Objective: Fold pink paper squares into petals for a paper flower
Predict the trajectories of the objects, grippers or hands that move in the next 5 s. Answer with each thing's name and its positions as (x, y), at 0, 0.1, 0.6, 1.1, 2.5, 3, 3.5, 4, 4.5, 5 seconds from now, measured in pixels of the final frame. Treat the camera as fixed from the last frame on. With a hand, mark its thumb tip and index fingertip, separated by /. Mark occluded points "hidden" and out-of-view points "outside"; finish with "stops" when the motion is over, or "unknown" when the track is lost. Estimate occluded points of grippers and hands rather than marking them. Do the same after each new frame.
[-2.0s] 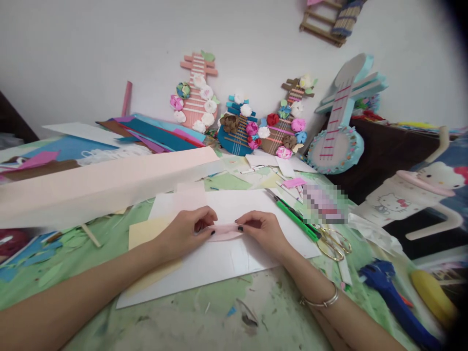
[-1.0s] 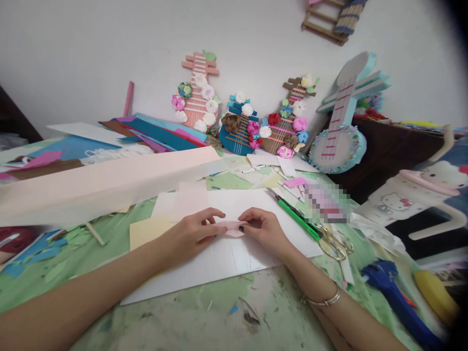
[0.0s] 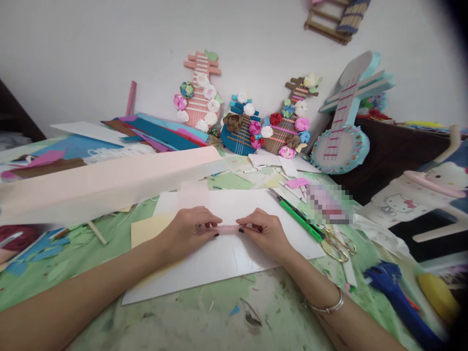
folded pink paper petal: (228, 229) (228, 227) (227, 229) (227, 229) (230, 225) (229, 226) (227, 229) (227, 226) (226, 218) (226, 218)
left hand: (216, 228)/(221, 226) (215, 226)/(219, 226) (212, 228)/(216, 229) (214, 228)/(216, 230) (220, 225)/(216, 232) (222, 225)/(227, 216) (222, 227)/(226, 225) (220, 227)/(223, 220) (218, 215)/(214, 208) (213, 214)/(216, 208)
right hand: (243, 228)/(236, 222) (244, 227)/(236, 221) (243, 229)/(236, 224) (243, 229)/(236, 224) (240, 226)/(240, 225) (236, 228)/(232, 223) stops

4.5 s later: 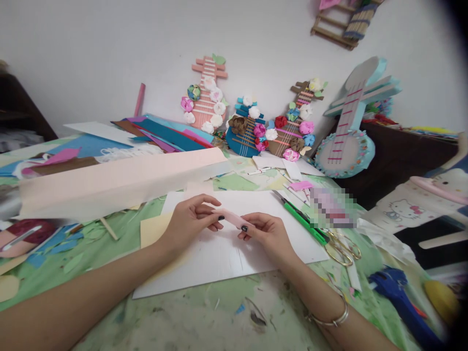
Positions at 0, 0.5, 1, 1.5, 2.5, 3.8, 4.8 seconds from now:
folded pink paper petal: (233, 218) (233, 219) (232, 218) (232, 221) (231, 228) (233, 220) (259, 193)
left hand: (225, 215)/(221, 208) (220, 214)/(222, 208) (223, 216)/(221, 210) (220, 216)/(221, 216) (227, 231)/(227, 217) (222, 220)/(224, 218) (201, 209)/(207, 211)
right hand: (241, 227)/(239, 222) (241, 227)/(238, 221) (241, 227)/(240, 218) (240, 230)/(239, 220) (239, 232)/(238, 224) (240, 220)/(231, 220) (247, 213)/(237, 203)

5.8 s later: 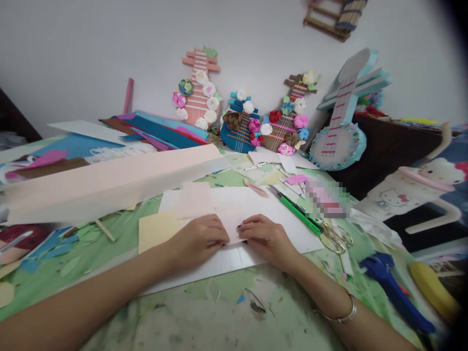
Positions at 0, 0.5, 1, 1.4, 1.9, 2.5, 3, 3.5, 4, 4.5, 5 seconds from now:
pink paper square: (231, 222) (231, 231) (232, 232) (233, 232) (233, 233) (234, 233) (233, 233) (233, 233) (233, 232) stops
left hand: (224, 240)/(232, 248) (221, 241)/(228, 254) (224, 243)/(229, 246) (225, 242)/(234, 241) (228, 242)/(235, 235) (228, 240)/(235, 234) (228, 241)/(235, 237) (229, 241)/(236, 236) (230, 241)/(234, 251) (235, 254)/(238, 260) (234, 274)/(240, 262)
right hand: (247, 238)/(240, 241) (251, 245)/(241, 252) (248, 242)/(239, 239) (245, 239)/(239, 244) (242, 244)/(241, 241) (240, 245)/(240, 243) (242, 245)/(239, 244) (240, 245)/(237, 244) (243, 245)/(234, 249) stops

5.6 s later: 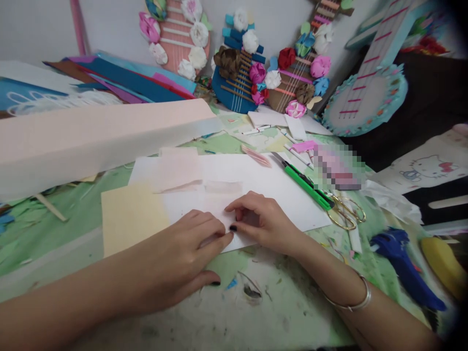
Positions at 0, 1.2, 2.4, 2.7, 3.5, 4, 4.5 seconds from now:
left hand: (216, 269)/(232, 244) (222, 272)/(229, 252) (221, 270)/(235, 245) (221, 272)/(229, 254) (219, 271)/(227, 256) (212, 242)/(217, 244) (216, 239)/(214, 242)
right hand: (235, 223)/(226, 214) (248, 214)/(241, 208) (234, 223)/(235, 222) (233, 222)/(236, 222) (252, 223)/(237, 207) (253, 221)/(239, 214) (238, 253)/(225, 254)

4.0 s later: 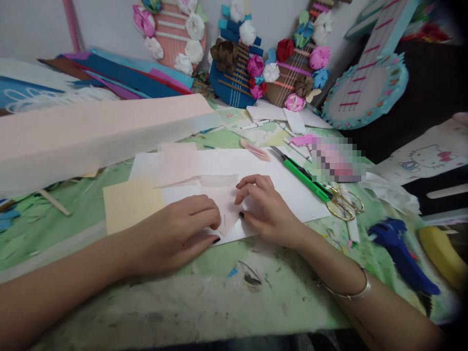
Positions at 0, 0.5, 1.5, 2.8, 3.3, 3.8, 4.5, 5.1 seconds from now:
left hand: (213, 233)/(218, 235) (217, 230)/(215, 233) (205, 215)/(205, 214) (191, 208)/(198, 204) (215, 225)/(213, 200) (194, 208)/(205, 197) (193, 208)/(204, 197) (219, 232)/(229, 214)
right hand: (252, 213)/(239, 206) (238, 243)/(226, 244) (237, 245)/(224, 244) (237, 243)/(221, 244) (237, 242)/(222, 244) (237, 243)/(222, 247) (237, 241)/(221, 245) (245, 207)/(235, 179)

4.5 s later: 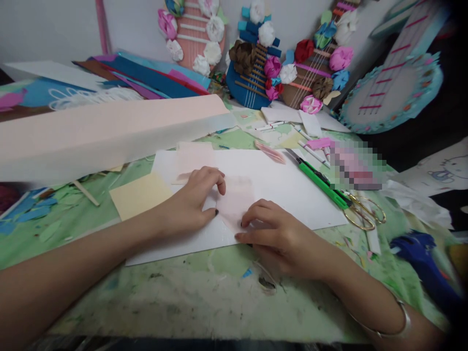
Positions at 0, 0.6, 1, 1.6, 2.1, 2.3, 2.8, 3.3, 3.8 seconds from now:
pink paper square: (235, 202) (245, 196) (235, 200) (240, 192) (240, 197) (240, 199) (241, 203) (239, 205) (238, 206)
left hand: (209, 206)/(221, 196) (236, 232)/(246, 215) (233, 232)/(242, 188) (234, 214)/(248, 209) (225, 216)/(236, 223) (225, 219)/(234, 229) (231, 213)/(237, 218) stops
right hand: (253, 242)/(237, 245) (261, 209)/(252, 180) (259, 234)/(239, 201) (258, 221)/(243, 199) (262, 213)/(249, 218) (263, 217)/(247, 221) (254, 213)/(243, 215) (248, 218)/(243, 218) (246, 220)/(243, 219)

